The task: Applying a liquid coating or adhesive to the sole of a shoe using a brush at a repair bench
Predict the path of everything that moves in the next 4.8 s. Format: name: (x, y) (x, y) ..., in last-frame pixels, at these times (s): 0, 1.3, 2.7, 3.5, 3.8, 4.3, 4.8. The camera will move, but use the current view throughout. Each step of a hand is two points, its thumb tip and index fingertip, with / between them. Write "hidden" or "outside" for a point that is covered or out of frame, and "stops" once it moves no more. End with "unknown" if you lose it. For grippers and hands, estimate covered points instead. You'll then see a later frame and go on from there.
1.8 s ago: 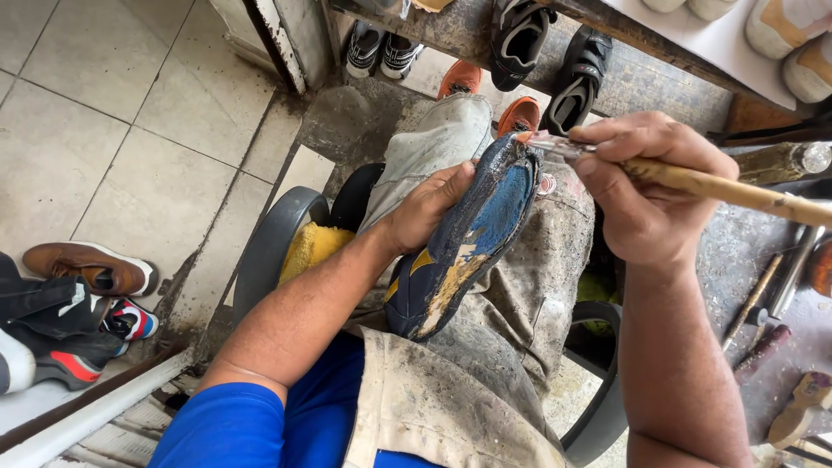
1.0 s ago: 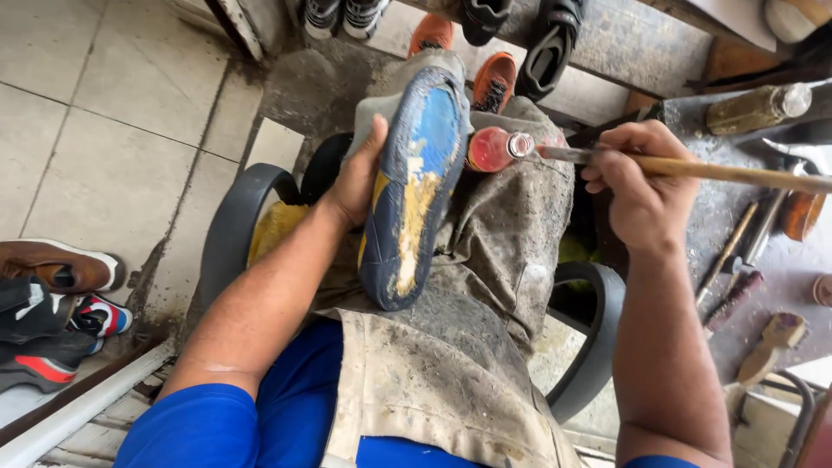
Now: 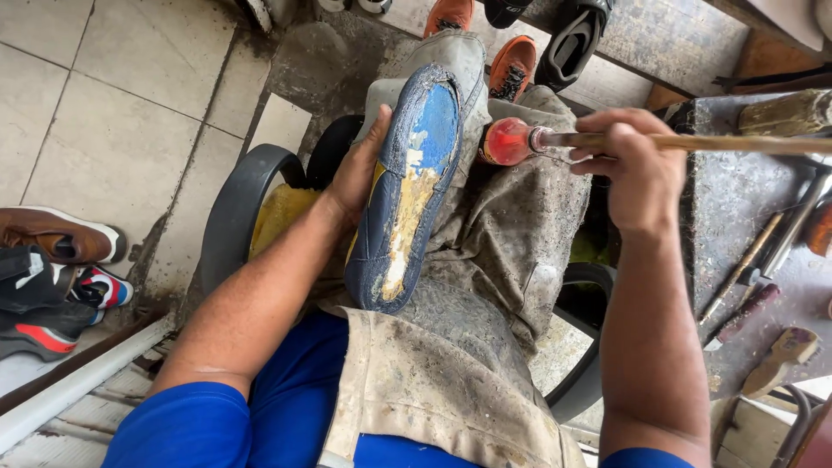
navy shoe with yellow stripes and worn blue sole: (406, 190) (417, 204) (433, 208) (432, 207) (426, 203) (417, 190) (421, 197)
long wooden-handled brush: (686, 142) (567, 187) (660, 133) (621, 141) (567, 160) (511, 258) (547, 214)
left hand: (390, 109)/(436, 124) (418, 121)/(449, 133) (428, 140)/(460, 164) (424, 136)/(459, 165) (416, 131)/(455, 160) (381, 125)/(421, 121) (399, 126)/(434, 157)
right hand: (614, 131)/(587, 123) (472, 189)/(488, 179) (559, 127)/(575, 114) (524, 138)/(539, 138) (488, 171)/(500, 169) (426, 269)/(443, 267) (456, 195)/(475, 202)

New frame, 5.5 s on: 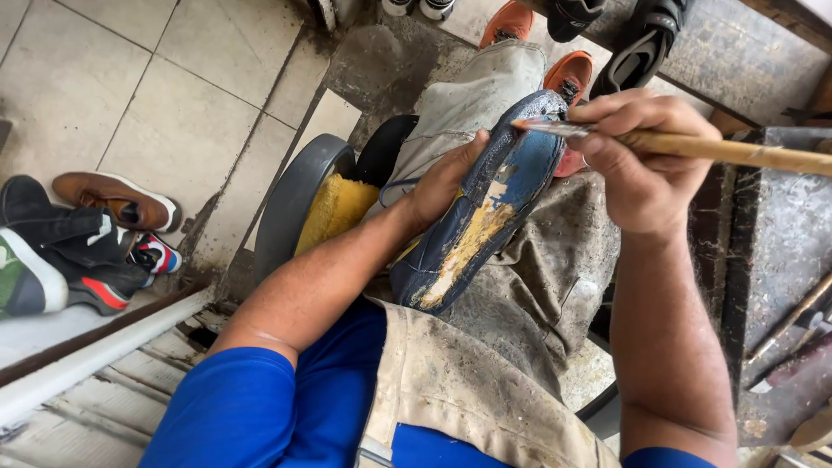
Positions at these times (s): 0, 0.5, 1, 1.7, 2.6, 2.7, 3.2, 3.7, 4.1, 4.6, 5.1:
navy shoe with yellow stripes and worn blue sole: (482, 205) (453, 195) (464, 206) (433, 179) (464, 159) (468, 161) (470, 157) (468, 155) (469, 159) (470, 157) (468, 151)
long wooden-handled brush: (679, 146) (765, 189) (743, 151) (744, 161) (730, 230) (729, 238) (644, 198) (627, 237) (648, 229) (619, 219) (620, 261)
left hand: (480, 133)/(524, 142) (456, 121)/(460, 119) (413, 245)/(419, 203) (404, 271)/(367, 182) (439, 232)/(422, 151) (448, 237)/(430, 153) (441, 232)/(432, 151) (445, 227)/(440, 147) (445, 231)/(438, 151) (445, 227)/(447, 146) (452, 216)/(428, 137)
right hand: (580, 147)/(590, 152) (694, 177)/(688, 163) (675, 146)/(674, 144) (667, 144)/(640, 137) (806, 224)/(822, 238) (679, 245)/(742, 232) (545, 164)/(560, 156) (515, 213)/(535, 208) (517, 215)/(542, 211) (518, 204)/(542, 204) (513, 254)/(510, 256)

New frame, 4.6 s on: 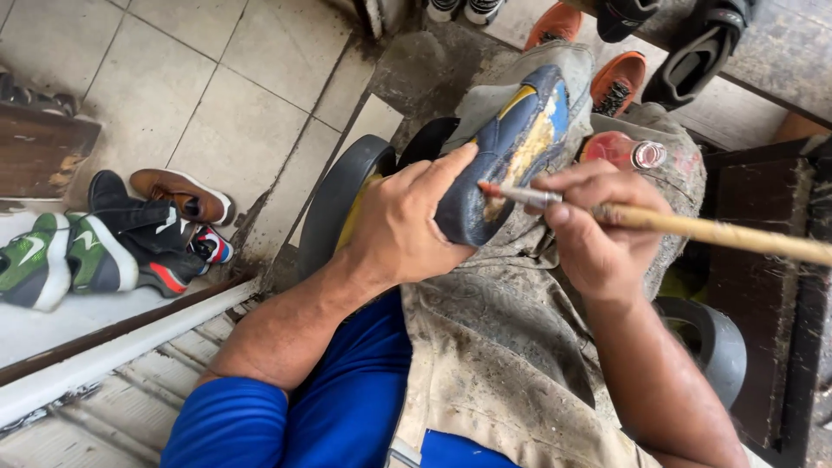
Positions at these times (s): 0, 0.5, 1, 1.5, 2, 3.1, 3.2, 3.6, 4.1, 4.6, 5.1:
navy shoe with yellow stripes and worn blue sole: (506, 155) (504, 149) (509, 151) (503, 152) (505, 151) (451, 160) (451, 163) (456, 160) (461, 163) (546, 175) (557, 186)
long wooden-handled brush: (660, 222) (658, 264) (687, 231) (698, 151) (715, 177) outside (827, 168) (827, 175) outside (774, 240) (770, 243)
left hand: (477, 224)/(483, 143) (484, 213)/(464, 134) (472, 231)/(464, 144) (464, 227)/(467, 145) (468, 225)/(466, 142) (395, 212)/(396, 114) (405, 223)/(389, 105) (425, 211)/(400, 115) (437, 210)/(416, 118) (536, 222)/(509, 132) (542, 224)/(522, 154)
right hand: (553, 203)/(578, 204) (543, 252)/(541, 253) (552, 195)/(558, 204) (570, 136)/(588, 139) (561, 136)/(570, 149) (723, 164)/(694, 153) (693, 145)/(666, 143) (670, 142)/(653, 125) (752, 183)/(767, 178) (672, 252)/(722, 219) (647, 207)/(693, 201)

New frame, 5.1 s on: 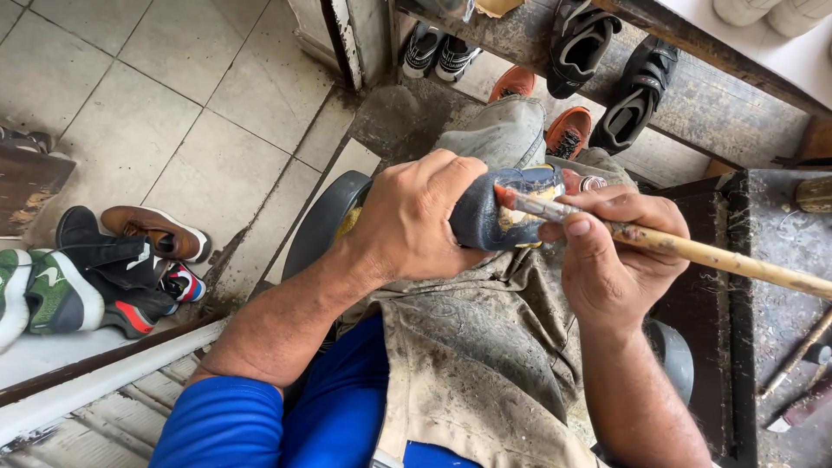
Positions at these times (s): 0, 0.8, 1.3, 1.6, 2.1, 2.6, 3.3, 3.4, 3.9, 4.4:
navy shoe with yellow stripes and worn blue sole: (511, 208) (504, 238) (508, 214) (514, 192) (507, 200) (495, 226) (487, 229) (489, 222) (497, 215) (489, 210)
long wooden-handled brush: (666, 243) (637, 282) (633, 253) (655, 215) (641, 250) (613, 271) (613, 278) (614, 261) (618, 235) (651, 216)
left hand: (500, 239)/(481, 180) (484, 262)/(480, 190) (494, 253)/(477, 171) (487, 227)/(478, 158) (501, 231)/(484, 173) (482, 255)/(472, 183) (460, 260)/(458, 183) (485, 255)/(465, 183) (495, 250)/(475, 176) (473, 231)/(468, 170)
right hand: (578, 220)/(610, 214) (554, 270)/(579, 268) (571, 268)/(596, 243) (590, 203)/(618, 193) (553, 235)/(584, 231) (536, 258)/(558, 260) (543, 278)/(566, 268) (545, 270)/(570, 249) (550, 244)/(588, 227) (573, 195)/(608, 197)

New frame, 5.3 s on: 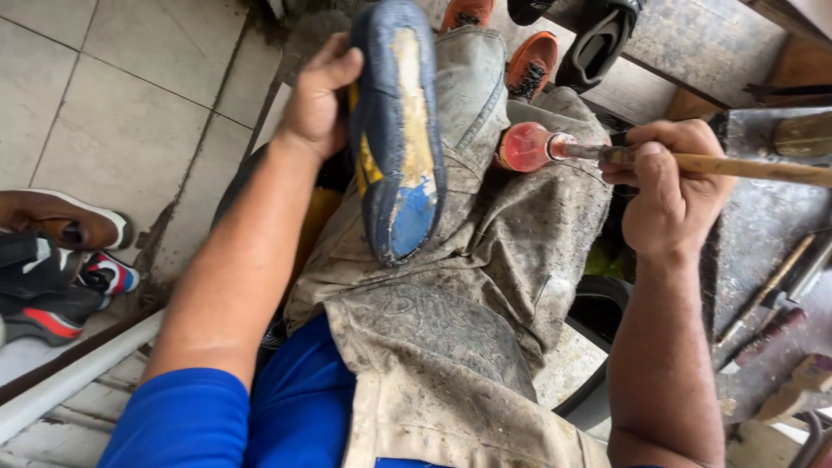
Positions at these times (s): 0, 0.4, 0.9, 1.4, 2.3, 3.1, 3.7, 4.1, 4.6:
navy shoe with yellow stripes and worn blue sole: (397, 133) (437, 142) (439, 150) (445, 154) (443, 160) stops
long wooden-handled brush: (692, 162) (709, 187) (684, 171) (703, 204) (655, 135) (626, 84) (593, 198) (601, 134) (631, 68)
left hand: (361, 60)/(366, 50) (431, 47)/(437, 58) (452, 51)/(440, 83) (452, 55)/(421, 92) (456, 64)/(435, 95) stops
right hand: (651, 144)/(630, 141) (606, 152)/(585, 146) (596, 130)/(567, 131) (642, 180)/(657, 170) (560, 120)/(587, 110) (518, 83)/(547, 74) (472, 174)/(485, 177) (495, 124)/(519, 121) (534, 53)/(558, 48)

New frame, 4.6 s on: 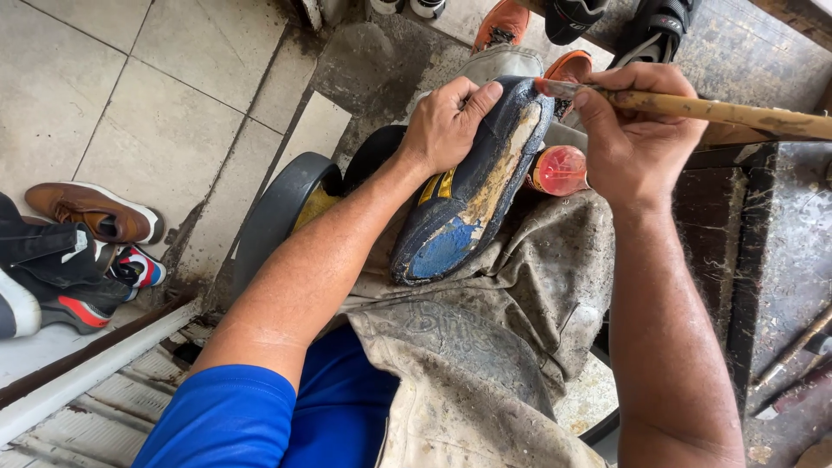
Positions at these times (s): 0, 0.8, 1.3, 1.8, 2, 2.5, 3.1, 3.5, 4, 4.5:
long wooden-handled brush: (686, 108) (686, 154) (700, 122) (689, 106) (676, 120) (642, 202) (630, 248) (693, 184) (766, 229) (745, 206)
left hand: (494, 89)/(469, 119) (496, 89)/(471, 119) (496, 89)/(471, 119) (494, 91)/(472, 120) (492, 91)/(466, 121) (490, 90)/(466, 122) (491, 92)/(471, 121) (491, 92)/(463, 121) (449, 134)/(451, 99) (444, 172)/(441, 162)
right hand: (582, 86)/(609, 84) (568, 117)/(574, 118) (580, 108)/(599, 107) (553, 112)/(573, 110) (556, 111)/(568, 120) (536, 170)/(557, 177) (516, 197)/(526, 206) (578, 103)/(598, 101) (706, 190)/(719, 192) (628, 171)/(636, 168)

